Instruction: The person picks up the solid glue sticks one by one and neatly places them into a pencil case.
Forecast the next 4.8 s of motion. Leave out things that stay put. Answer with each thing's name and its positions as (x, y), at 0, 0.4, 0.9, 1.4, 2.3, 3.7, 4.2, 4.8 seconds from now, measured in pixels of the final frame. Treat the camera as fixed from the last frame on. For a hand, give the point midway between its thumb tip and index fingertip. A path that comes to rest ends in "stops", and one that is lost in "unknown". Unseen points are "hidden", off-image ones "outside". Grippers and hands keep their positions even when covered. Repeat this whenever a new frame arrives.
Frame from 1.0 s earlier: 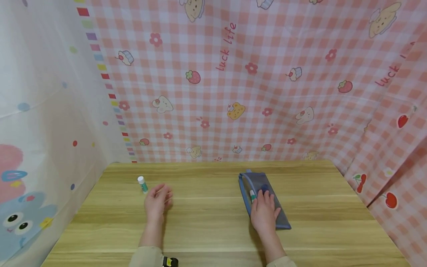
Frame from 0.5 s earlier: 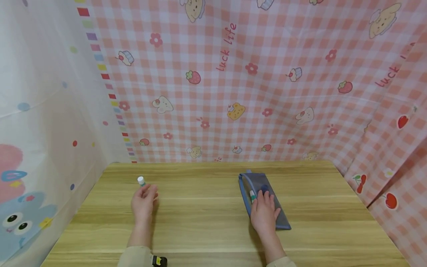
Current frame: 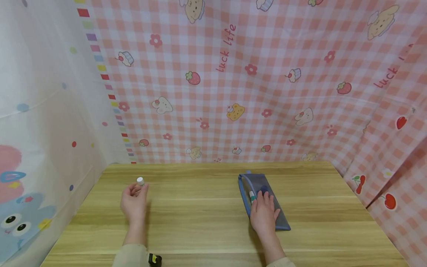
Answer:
green glue stick with white cap: (142, 185) (142, 185) (142, 185) (142, 185) (151, 187) (193, 192) (212, 196) (233, 200)
left hand: (145, 181) (140, 180) (142, 179) (145, 179) (152, 182) (193, 184) (211, 187) (231, 192)

